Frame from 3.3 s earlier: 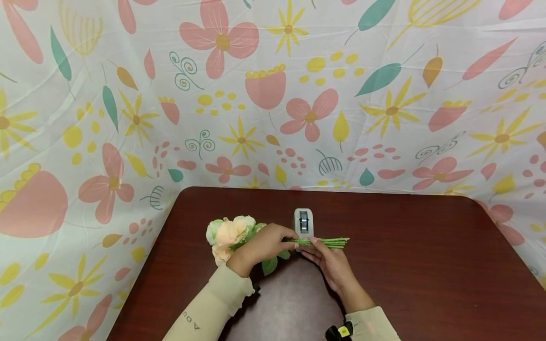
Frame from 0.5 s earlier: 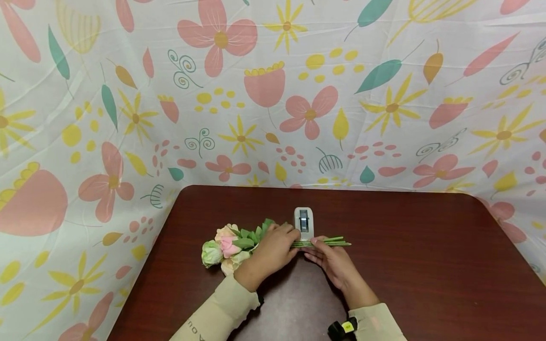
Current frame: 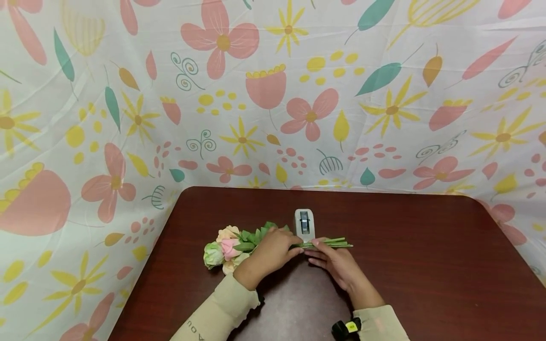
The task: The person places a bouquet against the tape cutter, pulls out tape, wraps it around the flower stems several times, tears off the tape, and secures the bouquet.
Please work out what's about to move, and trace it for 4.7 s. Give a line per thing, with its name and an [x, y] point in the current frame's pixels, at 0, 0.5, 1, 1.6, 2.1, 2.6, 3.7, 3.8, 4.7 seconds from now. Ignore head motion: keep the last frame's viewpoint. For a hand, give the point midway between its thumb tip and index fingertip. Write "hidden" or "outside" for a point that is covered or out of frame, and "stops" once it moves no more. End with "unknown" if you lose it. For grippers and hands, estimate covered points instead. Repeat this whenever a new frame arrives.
right hand: [320, 242] [335, 233] [324, 248] [322, 245] [320, 245] [321, 245] [316, 247] stops

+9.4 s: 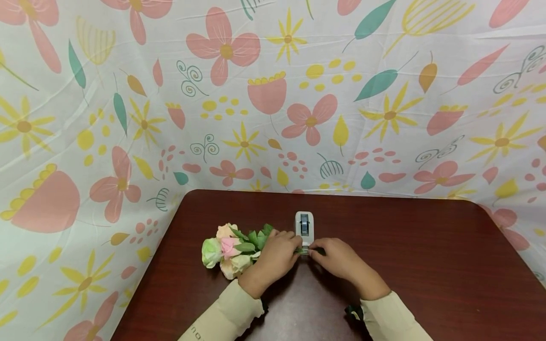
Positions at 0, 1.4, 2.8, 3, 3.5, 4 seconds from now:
bouquet of pastel roses: [244, 250] [244, 251] [242, 261] [242, 263] stops
left hand: [308, 252] [311, 254] [311, 267] [311, 270] [310, 277] [310, 272]
right hand: [318, 251] [318, 253] [320, 267] [320, 270] stops

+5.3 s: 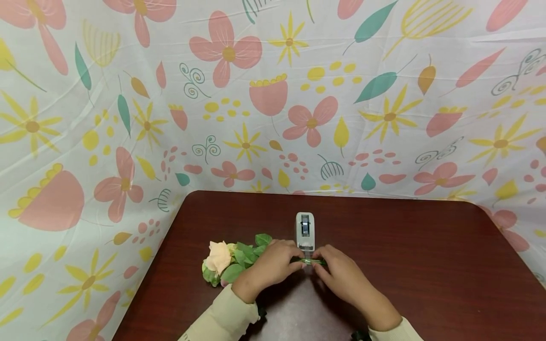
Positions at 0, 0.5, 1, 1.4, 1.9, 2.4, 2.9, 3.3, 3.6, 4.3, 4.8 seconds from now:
right hand: [320, 262] [319, 263] [319, 261] [319, 258] [319, 258] [322, 250] [315, 246] stops

